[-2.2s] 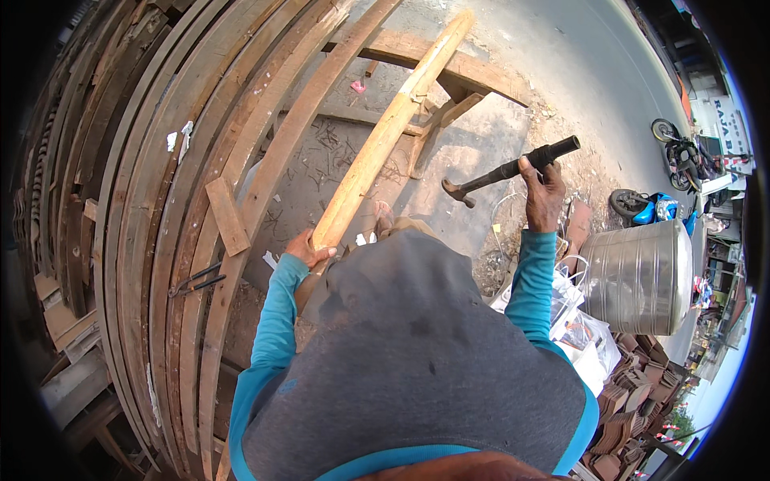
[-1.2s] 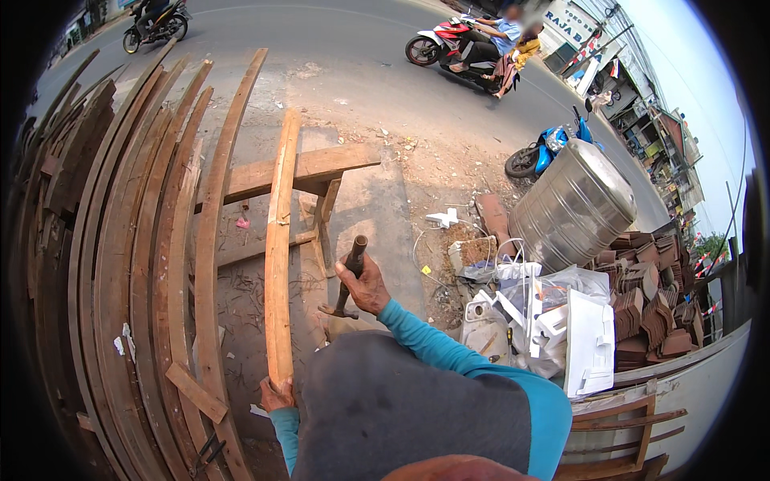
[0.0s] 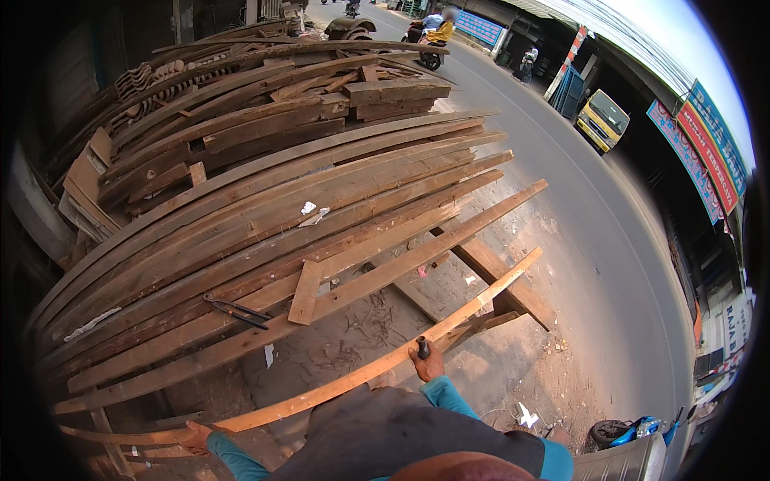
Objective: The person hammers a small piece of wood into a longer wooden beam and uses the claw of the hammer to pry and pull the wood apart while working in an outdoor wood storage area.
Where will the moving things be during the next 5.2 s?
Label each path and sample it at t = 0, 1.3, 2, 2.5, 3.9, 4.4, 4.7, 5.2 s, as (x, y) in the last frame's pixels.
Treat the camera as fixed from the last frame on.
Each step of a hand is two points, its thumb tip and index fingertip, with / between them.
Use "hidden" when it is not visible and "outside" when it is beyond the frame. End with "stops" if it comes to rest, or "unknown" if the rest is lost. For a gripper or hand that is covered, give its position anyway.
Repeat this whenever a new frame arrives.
claw hammer with dark pipe handle: (423, 350) (430, 355) (410, 361) (496, 355) (539, 314) (510, 263) (507, 259) (518, 253)
long pale wooden beam: (315, 397) (310, 400) (291, 405) (383, 364) (384, 337) (381, 341) (383, 343) (386, 337)
left hand: (186, 423)/(180, 439) (211, 421)/(223, 416) (220, 418)/(244, 427) (370, 379)/(356, 358) (381, 353)/(371, 332) (381, 356)/(369, 338) (383, 356)/(371, 339) (388, 350)/(375, 335)
right hand: (410, 351)/(417, 343) (417, 345)/(425, 337) (393, 359)/(399, 353) (515, 332)/(506, 331) (565, 297)/(556, 296) (520, 246)/(515, 253) (520, 235)/(516, 245) (535, 219)/(529, 228)

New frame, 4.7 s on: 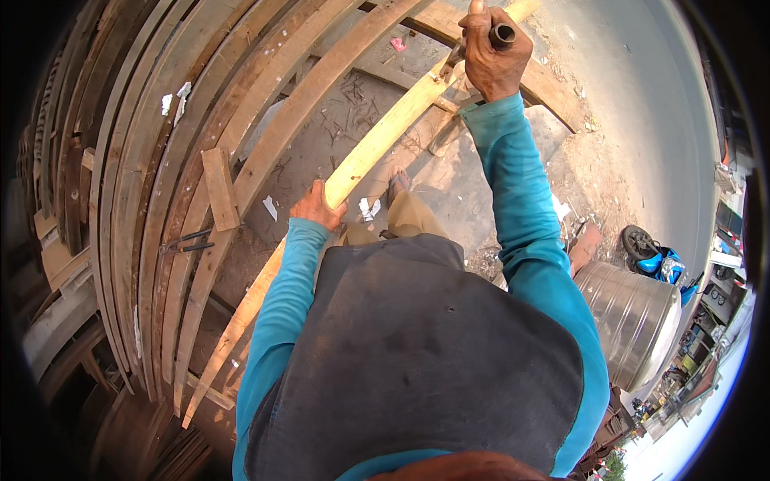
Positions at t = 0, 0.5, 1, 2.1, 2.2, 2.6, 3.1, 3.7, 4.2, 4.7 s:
claw hammer with dark pipe handle: (481, 43) (508, 26) (512, 7) (506, 17) (500, 12) (500, 11) (522, 6) (517, 8) (525, 4) (530, 6)
long pale wooden beam: (339, 186) (341, 177) (345, 166) (346, 163) (343, 169) (343, 173) (351, 172) (341, 163) (332, 164) (345, 157)
left hand: (345, 203)/(324, 188) (348, 193)/(326, 181) (347, 189)/(324, 177) (347, 184)/(325, 175) (348, 188)/(325, 178) (352, 190)/(329, 177) (338, 179)/(330, 173) (338, 180)/(319, 167) (328, 179)/(312, 171) (331, 173)/(317, 168)
right hand: outside/(496, 16) outside outside outside outside outside outside outside outside outside

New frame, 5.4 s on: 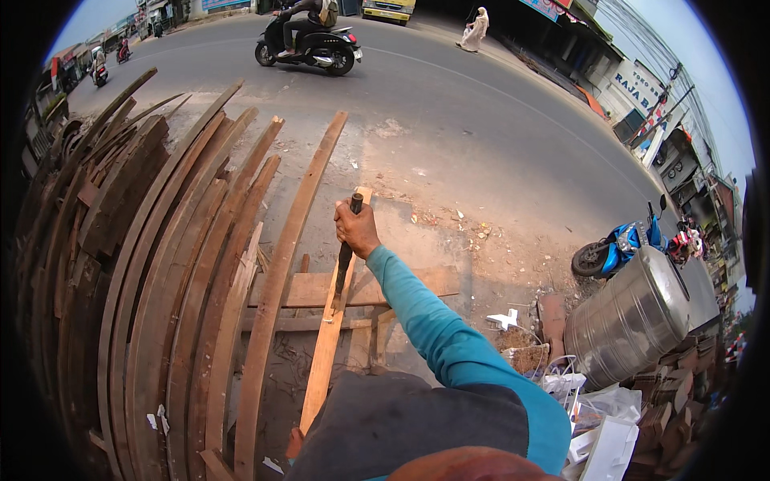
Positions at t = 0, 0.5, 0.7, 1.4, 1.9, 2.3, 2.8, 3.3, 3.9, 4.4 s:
claw hammer with dark pipe handle: (346, 250) (334, 249) (340, 250) (349, 257) (335, 264) (344, 247) (345, 246) (367, 260) (358, 276) (372, 281)
long pale wooden beam: (310, 415) (311, 417) (333, 324) (337, 294) (337, 295) (337, 298) (331, 290) (315, 385) (306, 389) (308, 382)
left hand: (305, 432)/(297, 434) (308, 409)/(296, 400) (337, 338)/(315, 320) (341, 311)/(336, 304) (341, 312)/(333, 305) (339, 308)/(332, 301) (330, 306)/(324, 303) (298, 352)/(302, 360) (320, 343)/(315, 334) (337, 344)/(318, 322)
right hand: (339, 203)/(342, 220) (314, 203)/(321, 215) (328, 199)/(333, 211) (353, 200)/(356, 214) (326, 216)/(333, 229) (340, 188)/(343, 200) (345, 189)/(348, 201) (372, 214)/(372, 227) (358, 240)/(357, 252) (375, 252)/(371, 261)

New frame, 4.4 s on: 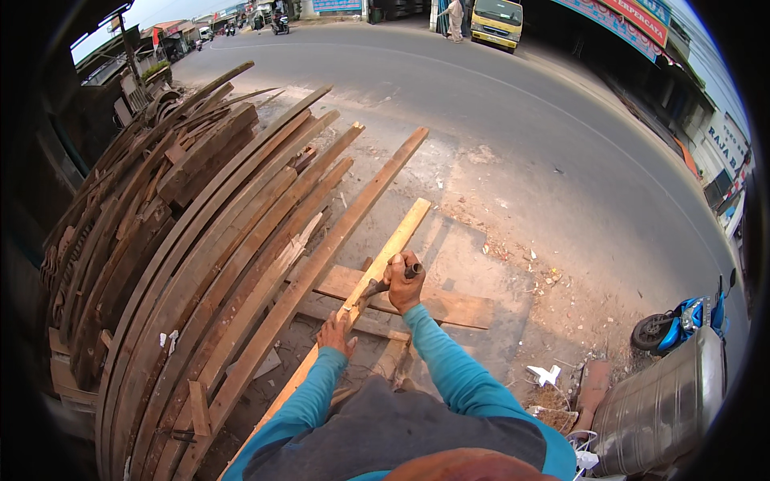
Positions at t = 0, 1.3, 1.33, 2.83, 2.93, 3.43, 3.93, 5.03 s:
claw hammer with dark pipe handle: (385, 284) (339, 291) (336, 291) (286, 352) (328, 290) (333, 282) (323, 280) (355, 268)
long pale wooden beam: (310, 363) (312, 379) (310, 379) (294, 402) (295, 402) (300, 396) (301, 393) (295, 399)
left hand: (352, 339)/(340, 313) (317, 383)/(296, 367) (318, 384)/(296, 369) (302, 417)/(280, 410) (303, 417)/(280, 409) (304, 410)/(282, 404) (308, 412)/(287, 408) (315, 399)/(292, 394)
right hand: (394, 257)/(390, 266) (316, 260)/(328, 273) (314, 260)/(326, 272) (267, 342)/(286, 338) (306, 257)/(322, 269) (309, 248)/(320, 261) (292, 266)/(306, 272) (348, 214)/(353, 229)

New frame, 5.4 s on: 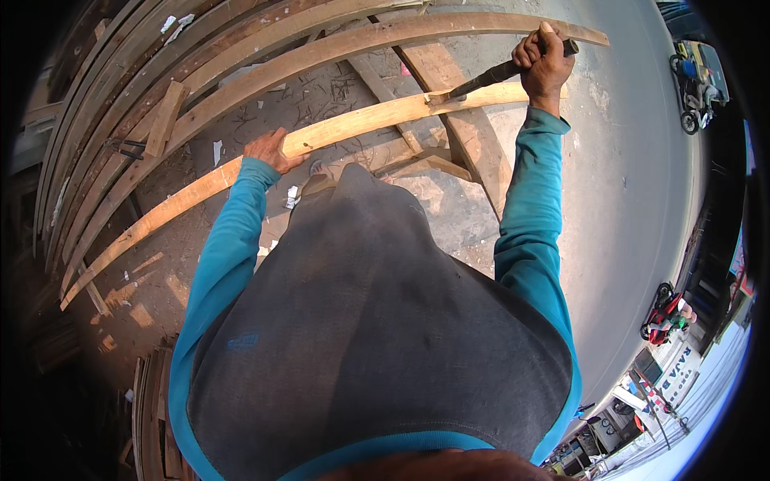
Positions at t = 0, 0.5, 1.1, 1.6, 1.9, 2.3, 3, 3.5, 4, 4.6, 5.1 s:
claw hammer with dark pipe handle: (496, 75) (507, 79) (485, 76) (466, 72) (482, 72) (485, 75) (521, 78) (507, 72) (526, 75) (523, 73) (529, 83)
long pale wooden beam: (301, 141) (303, 145) (300, 143) (302, 139) (302, 141) (305, 139) (312, 135) (313, 136) stops
left hand: (304, 158)/(283, 139) (308, 162)/(286, 140) (305, 164)/(283, 143) (306, 157)/(286, 135) (309, 158)/(291, 136) (310, 155)/(292, 133) (316, 155)/(297, 133) (314, 155)/(294, 132) (320, 153)/(301, 130) stops
right hand: (544, 25)/(542, 44) (550, 38)/(542, 53) (501, 25)/(497, 51) (495, 21)/(493, 40) (523, 24)/(516, 41) (520, 25)/(508, 44) (557, 34)/(545, 49) (532, 26)/(522, 42) (570, 35)/(559, 47) (565, 38)/(558, 48) (578, 56)/(568, 66)

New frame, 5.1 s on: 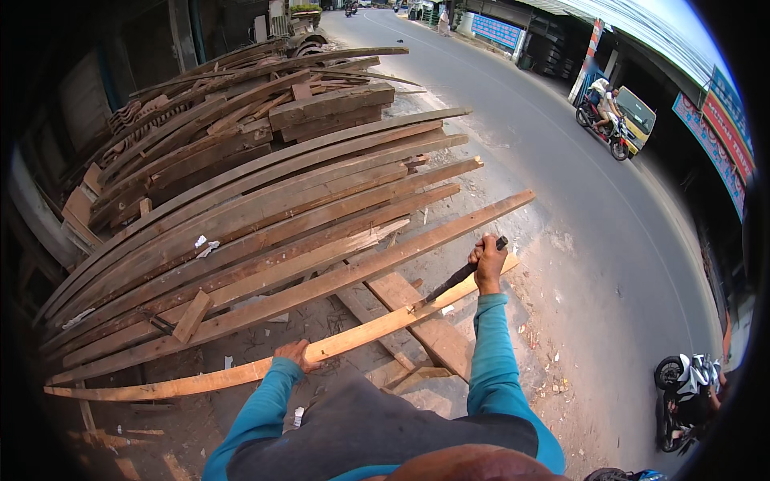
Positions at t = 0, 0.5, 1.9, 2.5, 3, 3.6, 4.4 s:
claw hammer with dark pipe handle: (460, 274) (465, 285) (382, 338) (329, 357) (303, 381) (313, 367) (292, 350)
long pale wooden beam: (318, 351) (306, 353) (254, 372) (209, 380) (188, 393) (210, 390) (211, 385)
short wooden block: (191, 316) (191, 316) (191, 316) (191, 316) (191, 316) (203, 307) (240, 382)
left hand: (320, 366)/(306, 346) (314, 341)/(297, 327) (269, 385)/(280, 386) (225, 371)/(244, 370) (216, 385)/(232, 395) (203, 330)/(191, 312) (250, 407)/(247, 391)
right hand: (486, 233)/(482, 245) (497, 248)/(493, 260) (409, 308)/(402, 317) (332, 328)/(335, 340) (320, 370)/(318, 367) (309, 368)/(308, 353) (289, 329)/(287, 329)

